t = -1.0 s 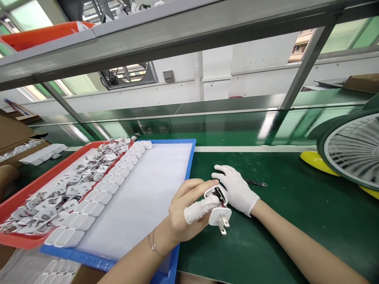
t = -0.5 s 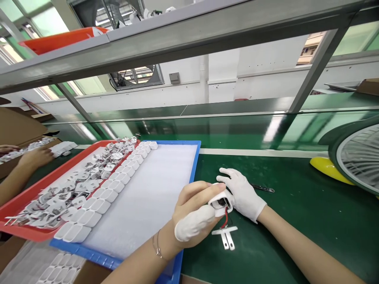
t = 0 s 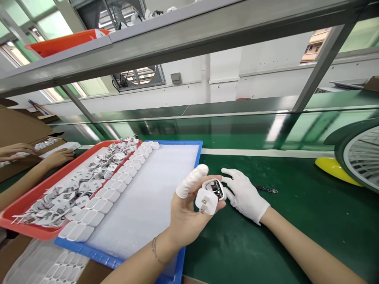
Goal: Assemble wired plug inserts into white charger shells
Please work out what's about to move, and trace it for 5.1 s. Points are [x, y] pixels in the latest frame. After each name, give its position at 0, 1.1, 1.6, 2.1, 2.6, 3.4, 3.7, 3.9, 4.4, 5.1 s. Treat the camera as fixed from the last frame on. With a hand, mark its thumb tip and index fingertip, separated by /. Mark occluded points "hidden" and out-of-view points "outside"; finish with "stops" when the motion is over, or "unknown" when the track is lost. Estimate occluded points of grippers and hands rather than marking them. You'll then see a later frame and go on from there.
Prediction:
white charger shell with wired plug: [213, 191] [232, 220] [231, 210] [245, 197] [243, 191] [245, 195] [247, 200] [246, 206] [233, 197] [224, 190]
left hand: [224, 204]/[209, 171] [236, 233]/[242, 208] [230, 222]/[233, 199] [223, 212]/[241, 195] [228, 207]/[237, 190] [227, 216]/[239, 203] [224, 209]/[223, 174] [232, 221]/[222, 171] [229, 206]/[218, 170] [232, 201]/[214, 172]
right hand: [226, 187]/[219, 179] [229, 187]/[219, 176] [232, 209]/[228, 184] [244, 199]/[253, 173] [235, 200]/[248, 166] [239, 202]/[256, 170] [245, 210]/[257, 175] [247, 222]/[254, 180] [240, 212]/[239, 176] [235, 200]/[229, 174]

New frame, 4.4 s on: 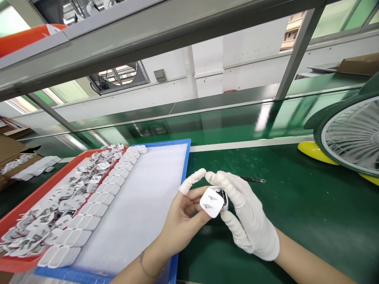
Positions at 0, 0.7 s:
white charger shell with wired plug: [218, 199] [211, 191]
right hand: [225, 215]/[220, 178] [223, 200]/[214, 174]

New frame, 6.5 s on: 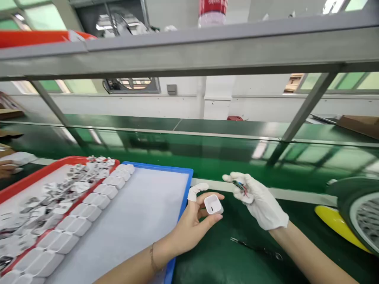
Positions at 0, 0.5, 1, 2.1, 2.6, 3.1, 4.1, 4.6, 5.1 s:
white charger shell: [213, 205] [208, 207] [201, 209] [208, 212] [210, 220] [207, 212] stops
wired plug insert with circuit board: [242, 188] [228, 198] [231, 194] [230, 210] [227, 217] [243, 188] hidden hidden [229, 203]
wired plug insert with circuit board: hidden [285, 180] [285, 180] [285, 180] [285, 180] [285, 180] [285, 180] [219, 182] [215, 189]
left hand: [214, 212]/[214, 197] [213, 215]/[214, 198] [211, 214]/[210, 206] [214, 222]/[211, 205] [214, 228]/[211, 213] [213, 219]/[206, 209] [213, 219]/[208, 209] stops
right hand: [241, 175]/[235, 175] [228, 204]/[222, 179] [231, 196]/[223, 182] [227, 215]/[222, 200] [224, 223]/[217, 204] [243, 185]/[238, 173] [245, 166]/[241, 167] [232, 175]/[228, 179] [221, 209]/[222, 181]

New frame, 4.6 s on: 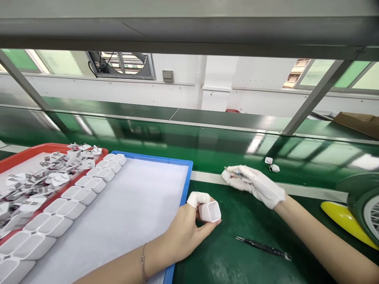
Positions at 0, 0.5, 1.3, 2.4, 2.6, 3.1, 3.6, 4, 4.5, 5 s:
white charger shell: [210, 211] [210, 210] [211, 213] [213, 215] [211, 217] [211, 223] [212, 223] [210, 220] [212, 223] [210, 210]
wired plug insert with circuit board: hidden [237, 200] [236, 193] [230, 214] [230, 214] [213, 205] [212, 203] [208, 200] [209, 202] [206, 196]
wired plug insert with circuit board: [226, 175] [220, 183] [211, 197] [211, 197] [211, 197] hidden hidden hidden hidden hidden
left hand: [216, 219]/[211, 206] [216, 217]/[212, 204] [215, 220]/[212, 206] [214, 223]/[216, 208] [216, 228]/[222, 213] [221, 218]/[212, 215] [220, 215]/[212, 216] [219, 212]/[211, 212] [223, 218]/[213, 217] [211, 195]/[220, 214]
right hand: [236, 168]/[230, 172] [227, 207]/[228, 174] [230, 209]/[226, 184] [231, 218]/[219, 193] [227, 216]/[224, 184] [218, 229]/[220, 207] [220, 228]/[218, 214] [219, 225]/[211, 210] [216, 226]/[213, 214] [216, 224]/[208, 195]

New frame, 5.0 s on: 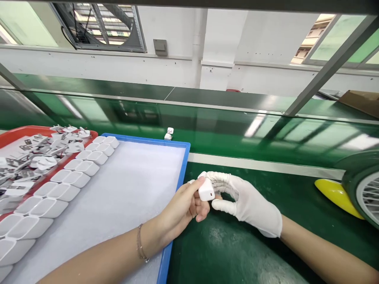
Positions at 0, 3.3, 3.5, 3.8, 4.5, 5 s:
white charger shell: hidden outside hidden outside [204, 268] outside
wired plug insert with circuit board: hidden hidden [216, 217] [230, 243] outside outside
left hand: [207, 176]/[216, 193] outside outside outside [210, 282]/[210, 247] outside/[196, 283]

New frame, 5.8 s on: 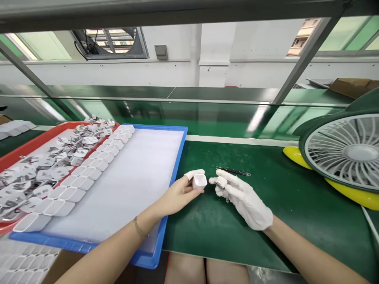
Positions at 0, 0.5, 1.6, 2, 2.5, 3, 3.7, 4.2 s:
white charger shell: [200, 181] [196, 186] [208, 193] [205, 195] [211, 197] [212, 196] [206, 188] [201, 183]
wired plug insert with circuit board: [221, 184] [221, 184] [222, 195] [222, 193] [214, 183] [211, 184] [204, 177] hidden
left hand: [204, 192]/[206, 174] [206, 192]/[204, 183] [205, 201]/[211, 178] [211, 200]/[215, 187] [219, 199]/[212, 196] [219, 196]/[213, 195] [206, 177]/[212, 192] [199, 172]/[205, 189]
right hand: [225, 183]/[219, 170] [222, 187]/[216, 175] [219, 198]/[214, 178] [219, 200]/[225, 172] [213, 202]/[216, 187] [212, 203]/[214, 194] [212, 200]/[209, 180] [214, 199]/[211, 180]

